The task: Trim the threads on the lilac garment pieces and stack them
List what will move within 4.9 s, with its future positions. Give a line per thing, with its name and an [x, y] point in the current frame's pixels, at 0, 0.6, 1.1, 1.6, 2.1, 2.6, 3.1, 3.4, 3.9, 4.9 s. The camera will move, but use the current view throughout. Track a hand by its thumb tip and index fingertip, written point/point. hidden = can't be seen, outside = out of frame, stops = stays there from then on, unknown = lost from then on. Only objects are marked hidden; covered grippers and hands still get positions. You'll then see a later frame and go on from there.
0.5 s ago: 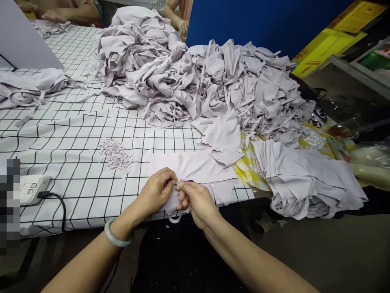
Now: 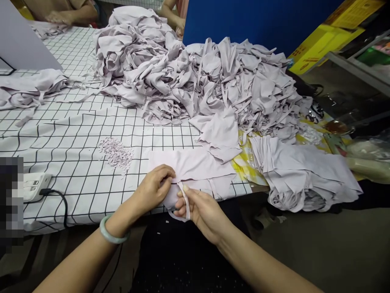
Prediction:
lilac strappy garment piece: [190, 168] [192, 176] [189, 185] outside [357, 163] [321, 170] stops
lilac strappy garment piece: hidden hidden hidden hidden hidden [252, 122] [244, 125] [293, 83] hidden [242, 168]
left hand: [170, 177]/[176, 178] [157, 167]/[157, 160] [148, 174]/[142, 170] unknown
right hand: [181, 186]/[178, 194] [222, 196]/[220, 194] [218, 168]/[223, 170] outside [362, 152]/[356, 150] [308, 123]/[308, 107] [252, 111]/[247, 112] outside unknown

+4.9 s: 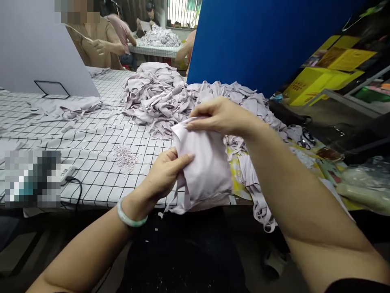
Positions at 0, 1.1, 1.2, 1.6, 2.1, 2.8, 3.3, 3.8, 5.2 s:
lilac strappy garment piece: [204, 167] [181, 182] [183, 179] [187, 184] [190, 185] [180, 174] [186, 177] [182, 178] [180, 179]
left hand: [190, 156]/[190, 155] [162, 174]/[157, 157] [164, 173]/[157, 157] [166, 178]/[161, 160] [172, 168]/[169, 167] [162, 183]/[159, 176] [153, 172]/[150, 171] [156, 168]/[150, 160] [215, 209]/[221, 207]
right hand: [185, 128]/[188, 125] [191, 198]/[192, 200] [180, 194]/[181, 196] [208, 201]/[205, 207] [223, 201]/[225, 200] [212, 180]/[211, 175] [232, 186]/[226, 179] [217, 171]/[219, 174] [233, 238]/[223, 248]

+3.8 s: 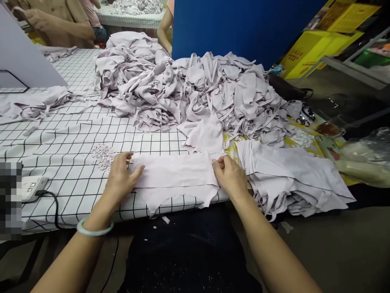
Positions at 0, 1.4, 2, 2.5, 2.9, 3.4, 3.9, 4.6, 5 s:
lilac strappy garment piece: [175, 175] [173, 176] [173, 176] [173, 176] [174, 180] [175, 178] [173, 167] stops
left hand: [143, 168]/[135, 159] [214, 204]/[220, 201] [214, 204]/[218, 203] [214, 202]/[219, 200] [217, 196]/[220, 189] [201, 209]/[199, 214] [185, 179]/[187, 182] stops
right hand: [213, 162]/[216, 165] [234, 233]/[224, 242] [222, 212]/[216, 203] [271, 173]/[254, 173] [243, 185]/[233, 198] [205, 213]/[203, 221] [191, 185]/[189, 189] [192, 179]/[190, 183] [192, 178]/[190, 182]

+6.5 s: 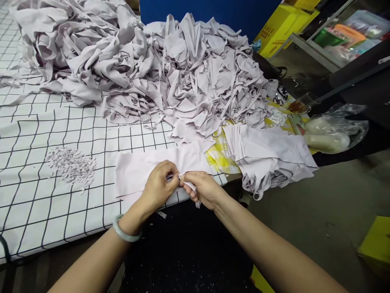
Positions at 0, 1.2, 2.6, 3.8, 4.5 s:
lilac strappy garment piece: [160, 163] [173, 172] [173, 186] [169, 188] [173, 173]
left hand: [176, 175]/[178, 180] [157, 197]/[150, 165] [152, 224]/[157, 224] [140, 209]/[141, 211] [146, 185]/[151, 187]
right hand: [183, 178]/[182, 184] [203, 161]/[205, 147] [167, 259]/[161, 245] [139, 214]/[140, 220] [154, 193]/[153, 200]

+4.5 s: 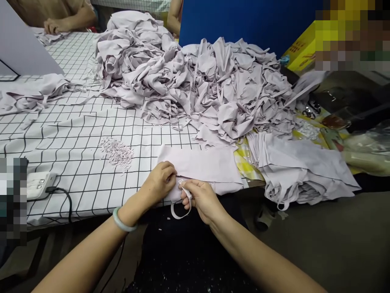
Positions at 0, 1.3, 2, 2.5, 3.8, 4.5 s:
lilac strappy garment piece: [199, 167] [197, 164] [194, 168] [198, 171] [381, 197] [307, 160]
left hand: [173, 175]/[177, 177] [175, 172]/[176, 177] [164, 155]/[159, 155] [174, 155]/[164, 152] [352, 165]/[308, 161] [299, 147]/[296, 135]
right hand: [181, 181]/[179, 187] [179, 173]/[178, 178] [228, 157]/[232, 160] [228, 155]/[226, 156] outside [336, 146]/[332, 137]

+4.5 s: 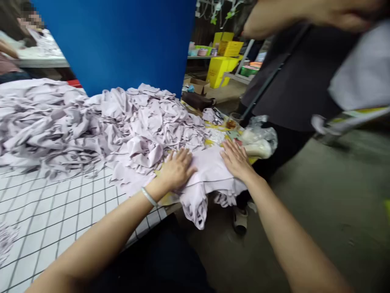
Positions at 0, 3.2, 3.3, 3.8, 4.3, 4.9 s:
lilac strappy garment piece: [208, 173] [206, 180] stops
lilac strappy garment piece: hidden outside [21, 278] [21, 246] [96, 226] [98, 239]
left hand: [193, 167]/[191, 155] outside outside outside [76, 257]/[72, 261] [46, 240]/[40, 244]
right hand: [224, 154]/[223, 146] [22, 277]/[26, 248] [11, 274]/[18, 244] [73, 240]/[78, 215] [121, 227]/[124, 225] [137, 212]/[144, 214]

